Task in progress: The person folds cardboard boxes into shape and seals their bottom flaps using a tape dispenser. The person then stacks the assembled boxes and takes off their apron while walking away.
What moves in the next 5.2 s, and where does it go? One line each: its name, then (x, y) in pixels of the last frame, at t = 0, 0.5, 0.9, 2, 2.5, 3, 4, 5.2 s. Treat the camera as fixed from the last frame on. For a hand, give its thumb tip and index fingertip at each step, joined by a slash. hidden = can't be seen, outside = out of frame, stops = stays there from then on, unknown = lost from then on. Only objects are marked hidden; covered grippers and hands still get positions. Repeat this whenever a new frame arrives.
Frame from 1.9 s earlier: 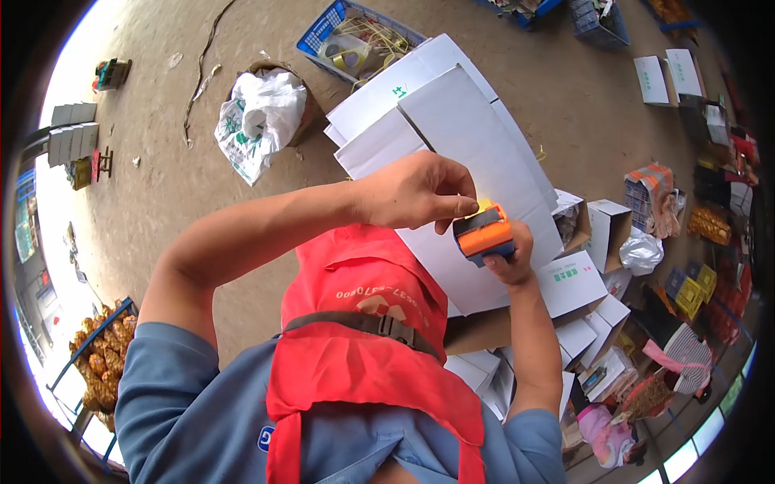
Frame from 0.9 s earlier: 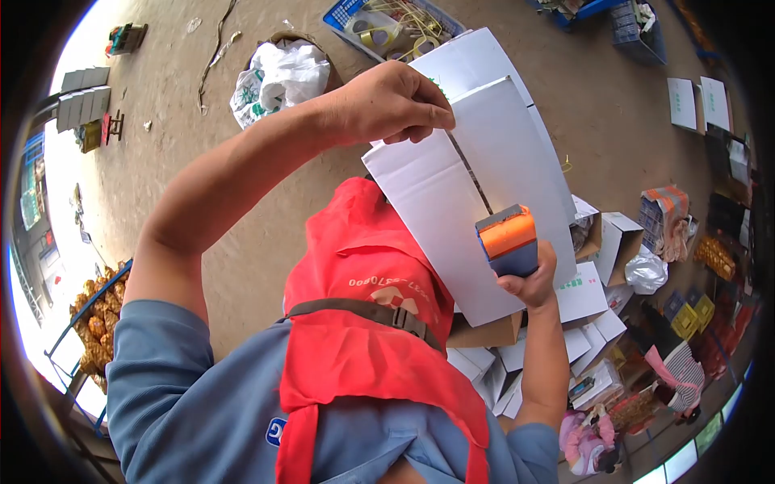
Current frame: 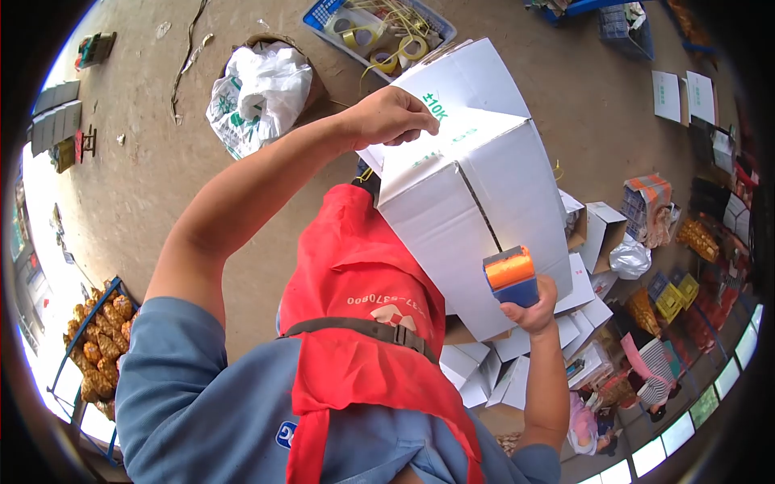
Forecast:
orange and blue tape dispenser: (512, 276) (511, 274) (510, 275) (525, 307) (528, 314) (531, 334) (525, 319) (534, 353)
white cardboard potato box: (475, 215) (475, 214) (476, 212) (488, 237) (489, 238) (493, 248) (498, 244) (524, 241)
left hand: (438, 125)/(433, 134) (426, 143)/(421, 130) (443, 155)/(448, 148) (453, 209)/(496, 168) (484, 290)/(522, 264) (481, 286)/(519, 261) (484, 286)/(522, 266) (504, 67)/(517, 89)
right hand: (497, 308)/(505, 287) (495, 305)/(503, 287) (496, 304)/(503, 285) (522, 330)/(529, 327) (525, 340)/(528, 330) (528, 355)/(530, 344) (520, 332)/(523, 323) (526, 358)/(509, 345)

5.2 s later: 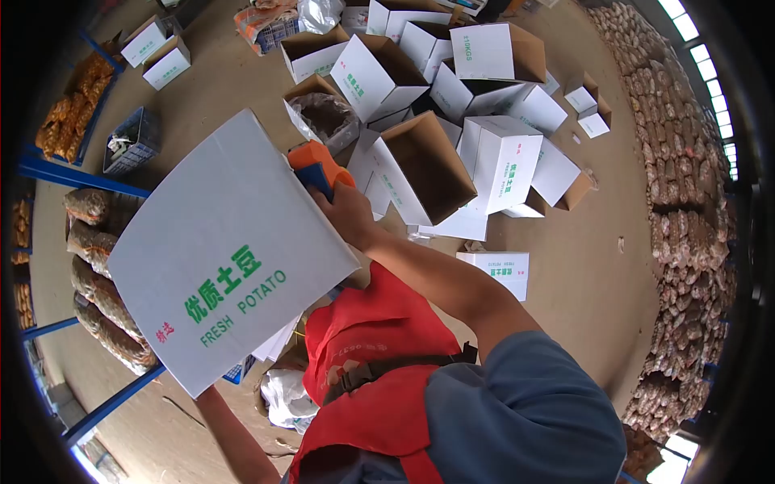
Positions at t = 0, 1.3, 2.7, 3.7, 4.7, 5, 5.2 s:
orange and blue tape dispenser: (318, 168) (497, 216) (297, 217) (244, 213) (238, 218) stops
white cardboard potato box: (236, 254) (523, 104) stops
white cardboard potato box: hidden (268, 253) (279, 269) (300, 329) (280, 277) (257, 269) (256, 261)
left hand: (158, 348)/(166, 323) (334, 280)/(304, 256) (289, 353)/(301, 373) (296, 409)/(297, 404) (224, 371)/(204, 353) (234, 312)/(208, 288) (244, 322)/(228, 286)
right hand: (316, 186)/(332, 197) (502, 229)/(495, 239) (284, 235)/(297, 235) (247, 222)/(251, 212) (284, 271)/(278, 263) (250, 277)/(255, 256) (239, 262)/(253, 245)

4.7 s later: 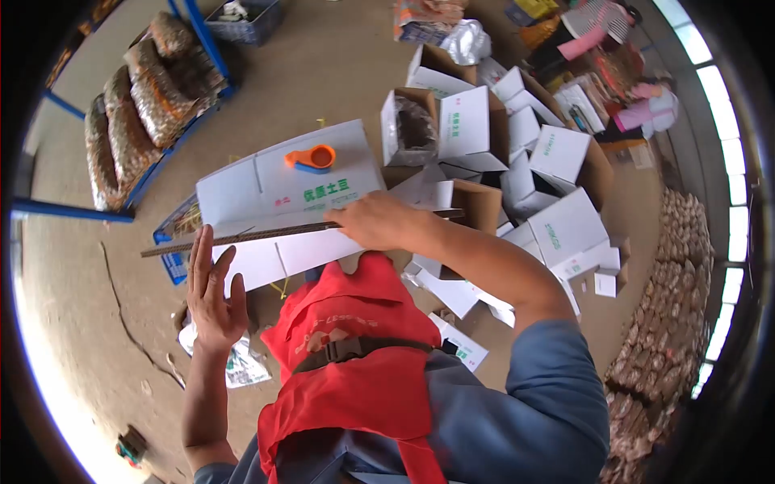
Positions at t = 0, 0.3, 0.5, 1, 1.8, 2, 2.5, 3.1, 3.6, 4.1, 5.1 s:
white cardboard potato box: (303, 230) (412, 222) (454, 214) (443, 226) (259, 215) (248, 213) (201, 206) (213, 223) (238, 213) (266, 221) (239, 215)
left hand: (230, 276)/(228, 247) (271, 231)/(271, 194) (270, 247)/(287, 207) (252, 255)/(258, 241) (322, 289)/(336, 271) (325, 296)/(335, 279) (194, 241)/(170, 217) (239, 260)/(235, 220) (246, 258)/(240, 218) (307, 233)/(326, 209) (280, 305)/(301, 291)
right hand: (341, 232)/(339, 222) (315, 216)/(320, 201) (318, 197)/(327, 190) (296, 164)/(306, 150) (225, 163)/(241, 153) (224, 165)/(239, 156) (222, 165)/(240, 157) (242, 150)/(243, 125) (323, 231)/(326, 199) (348, 249)/(336, 236) (300, 220)/(315, 190)

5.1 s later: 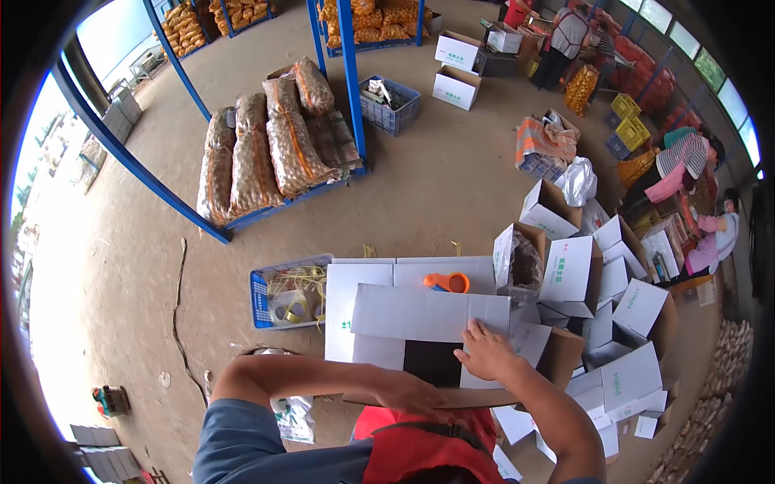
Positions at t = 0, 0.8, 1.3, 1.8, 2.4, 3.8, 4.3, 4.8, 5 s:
white cardboard potato box: (430, 342) (434, 339) (470, 336) (493, 336) (505, 431) (575, 461) (575, 461) hidden hidden
left hand: (428, 415)/(441, 406) (414, 335)/(412, 306) (428, 347)/(424, 312) (426, 340)/(425, 311) (484, 382)/(493, 363) outside outside unknown
right hand: (457, 351)/(470, 327) (453, 361)/(461, 332) (459, 357)/(466, 330) (493, 335)/(512, 317) outside outside outside unknown

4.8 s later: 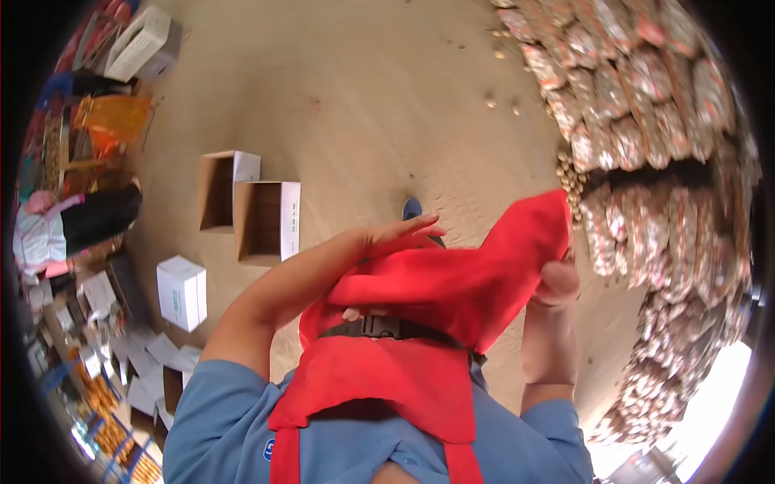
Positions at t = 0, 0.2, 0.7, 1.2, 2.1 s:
left hand: (436, 215)/(447, 237) (394, 76)/(429, 114) outside outside unknown
right hand: (550, 276)/(526, 216) (518, 35)/(469, 2) outside unknown

